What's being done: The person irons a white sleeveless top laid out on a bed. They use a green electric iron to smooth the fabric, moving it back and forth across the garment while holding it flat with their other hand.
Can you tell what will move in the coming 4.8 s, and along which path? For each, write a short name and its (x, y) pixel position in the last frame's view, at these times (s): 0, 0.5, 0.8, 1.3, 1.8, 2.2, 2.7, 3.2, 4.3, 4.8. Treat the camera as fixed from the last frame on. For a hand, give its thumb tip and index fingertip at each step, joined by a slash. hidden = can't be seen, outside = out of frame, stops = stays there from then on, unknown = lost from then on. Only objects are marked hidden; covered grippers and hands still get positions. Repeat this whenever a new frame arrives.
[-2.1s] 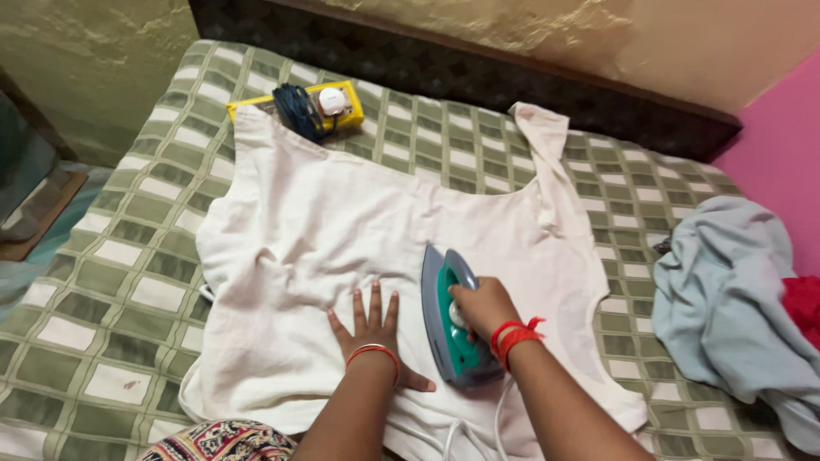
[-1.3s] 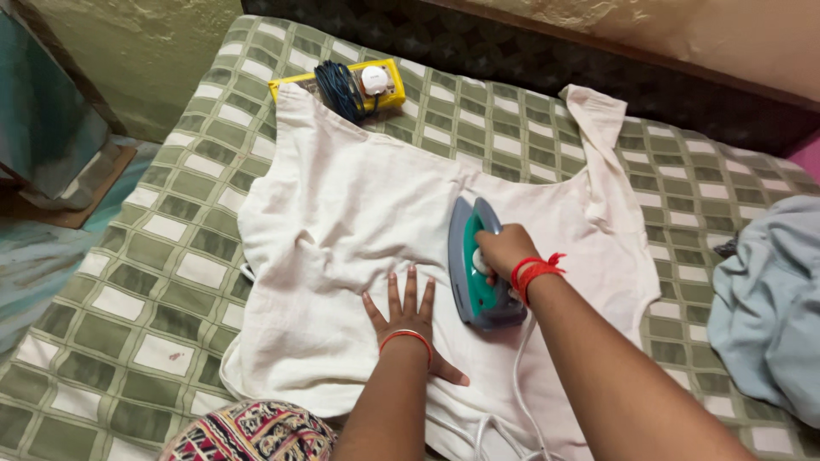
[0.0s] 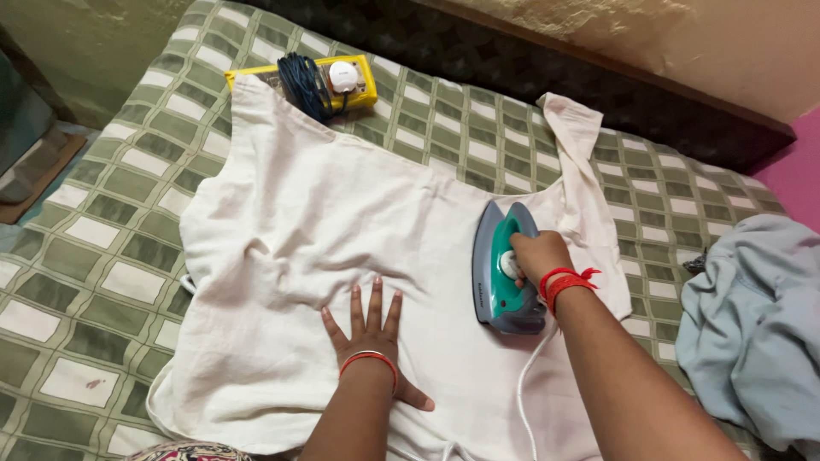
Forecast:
green and grey electric iron: (509, 269) (513, 354) (518, 382) (524, 343) (539, 373) outside outside outside outside outside
white top: (384, 282) (384, 282) (384, 282) (384, 282) (384, 282) (384, 282) (384, 282) (426, 286) (506, 270) (480, 260)
left hand: (428, 419)/(397, 290) (430, 425)/(400, 294) (425, 417)/(416, 306) (460, 458)/(448, 322) (463, 453)/(453, 326) (490, 447)/(501, 402) (589, 390)/(595, 383) (602, 324)/(646, 322) (622, 427)/(651, 403) (679, 455)/(695, 431)
right hand: (515, 238)/(519, 257) (525, 324)/(526, 342) (539, 351)/(535, 368) (541, 309)/(537, 327) (544, 337)/(553, 354) (732, 457)/outside outside outside outside outside

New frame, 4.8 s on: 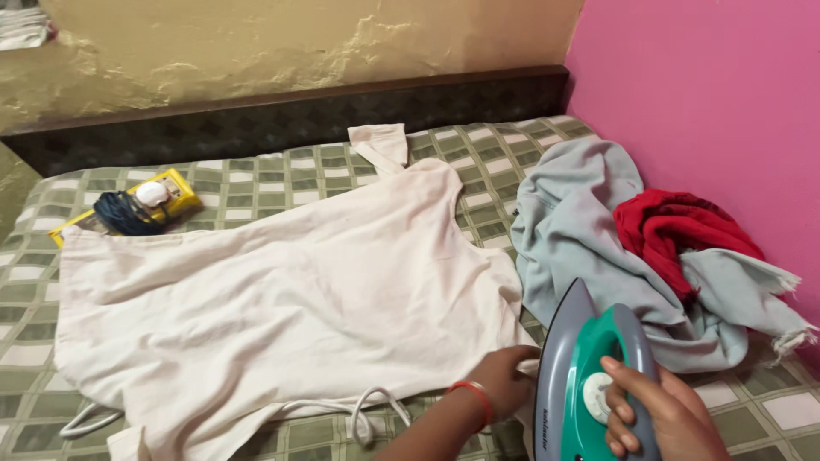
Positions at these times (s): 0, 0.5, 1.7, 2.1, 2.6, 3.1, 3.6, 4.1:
green and grey electric iron: (593, 384) (572, 393) (578, 383) (599, 391) (637, 388) (613, 381) (582, 378) (557, 369)
white top: (301, 297) (318, 305) (322, 320) (308, 323) (303, 323) (318, 328) stops
left hand: (525, 385)/(540, 358) outside/(411, 453) (275, 444)/(282, 447) (509, 406)/(518, 390) (565, 410)/(566, 403) (497, 450)/(492, 457) (482, 458)/(479, 456) (357, 432)/(358, 415)
right hand: (612, 368)/(609, 376) (598, 373)/(602, 389) (604, 361)/(600, 374) (631, 368)/(632, 389) (705, 372)/(682, 395) (670, 362)/(651, 384) (632, 371)/(621, 389) (603, 367)/(595, 385)

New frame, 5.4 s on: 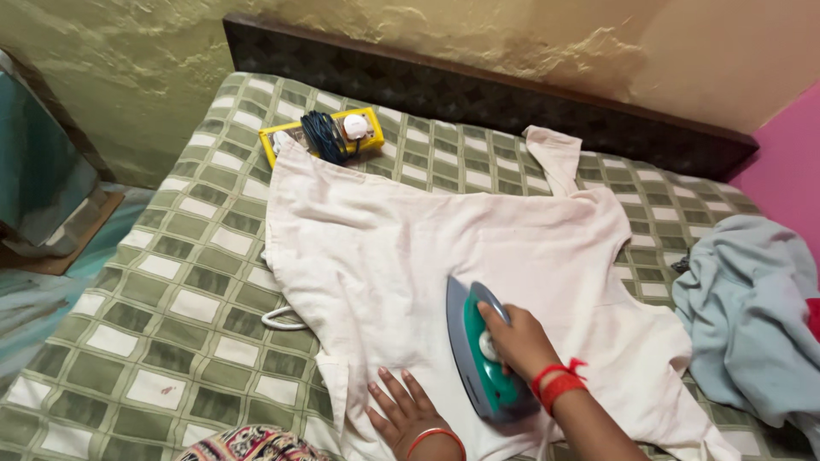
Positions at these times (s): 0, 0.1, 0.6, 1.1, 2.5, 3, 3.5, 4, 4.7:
green and grey electric iron: (488, 348) (478, 331) (475, 335) (523, 378) (557, 363) (565, 367) (544, 429) (505, 430) (461, 331)
left hand: (424, 415)/(399, 370) (421, 414)/(400, 372) (423, 423)/(396, 369) outside/(398, 370) outside/(400, 372) outside/(399, 368) outside/(390, 388) (387, 356)/(406, 321) (396, 367)/(379, 321)
right hand: (481, 304)/(490, 334) (472, 287)/(481, 316) (464, 287)/(471, 318) (518, 331)/(527, 361) (573, 316)/(572, 349) (556, 329)/(569, 356) (537, 419)/(556, 425) (496, 412)/(509, 420) (457, 286)/(461, 310)

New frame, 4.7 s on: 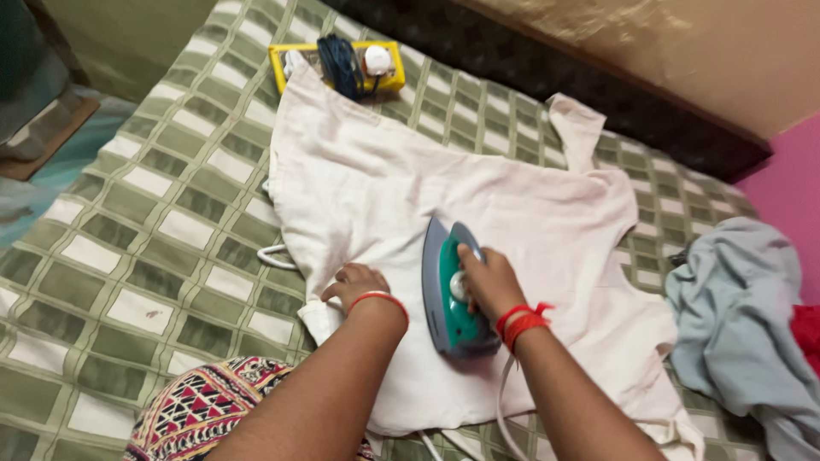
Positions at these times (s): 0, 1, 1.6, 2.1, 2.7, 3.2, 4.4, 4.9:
green and grey electric iron: (457, 289) (465, 342) (465, 281) (469, 240) (502, 343) (546, 319) (551, 342) (560, 342)
white top: (461, 262) (474, 267) (476, 260) (476, 260) (476, 260) (476, 260) (465, 262) (477, 253)
left hand: (381, 317)/(369, 269) (364, 307)/(348, 274) (381, 358)/(390, 259) (389, 351)/(388, 259) (384, 342)/(385, 257) (384, 340)/(381, 255) (481, 317)/(480, 302) (577, 343)/(581, 305)
right hand: (462, 243)/(460, 269) (459, 289)/(462, 318) (473, 236)/(470, 267) (473, 198)/(468, 230) (506, 296)/(505, 326) (560, 274)/(554, 302) (640, 421)/(647, 408) (614, 399)/(613, 419)

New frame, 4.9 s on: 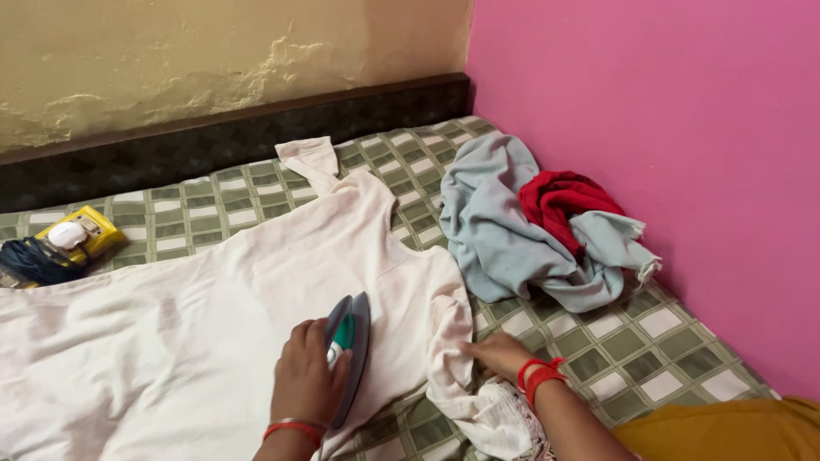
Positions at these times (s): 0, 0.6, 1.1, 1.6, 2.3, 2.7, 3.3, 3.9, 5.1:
green and grey electric iron: (342, 356) (346, 345) (383, 366) (414, 316) (412, 354) (427, 316) (391, 361) (398, 296) (374, 300)
white top: (231, 339) (246, 324) (242, 335) (264, 317) (249, 338) (248, 330) (243, 342) (251, 325) (241, 332)
left hand: (345, 351)/(323, 320) (342, 322)/(327, 312) (385, 340)/(372, 337) (415, 289)/(400, 291) (419, 323)/(399, 332) (431, 287)/(414, 292) (392, 342)/(375, 351) (396, 268)/(379, 276) (371, 273)/(356, 285)
right hand: (463, 347)/(479, 361) (551, 314)/(561, 297) (457, 355)/(477, 332) (462, 353)/(483, 338) (468, 351)/(488, 333) (465, 349)/(486, 333) (466, 359)/(489, 333) (463, 352)/(489, 333) (468, 349)/(487, 332)

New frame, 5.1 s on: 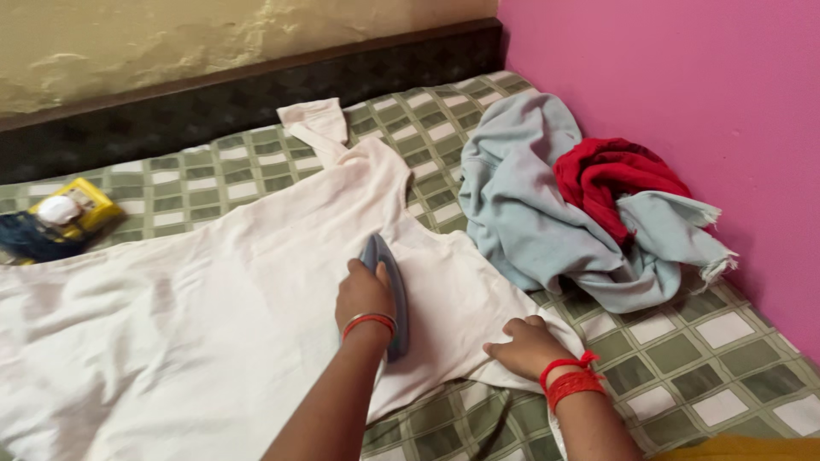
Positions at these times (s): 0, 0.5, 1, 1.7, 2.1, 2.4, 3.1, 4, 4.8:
green and grey electric iron: (383, 295) (386, 285) (394, 358) (423, 306) (411, 339) (411, 339) (361, 338) (328, 385) (296, 302)
white top: (243, 320) (246, 317) (236, 323) (274, 301) (257, 328) stops
left hand: (381, 264)/(364, 276) (385, 254)/(367, 265) (394, 325)/(375, 340) (419, 276)/(403, 287) (365, 326)/(332, 303) (298, 411)/(240, 390) (306, 414)/(256, 397) (291, 414)/(245, 395) (292, 414)/(241, 397)
right hand: (488, 350)/(509, 329) (487, 343)/(515, 309) (488, 343)/(525, 310) (493, 336)/(530, 310) (499, 340)/(529, 324) (427, 334)/(442, 314) (352, 311)/(374, 320) (320, 363)/(345, 362) (274, 273)/(297, 281)

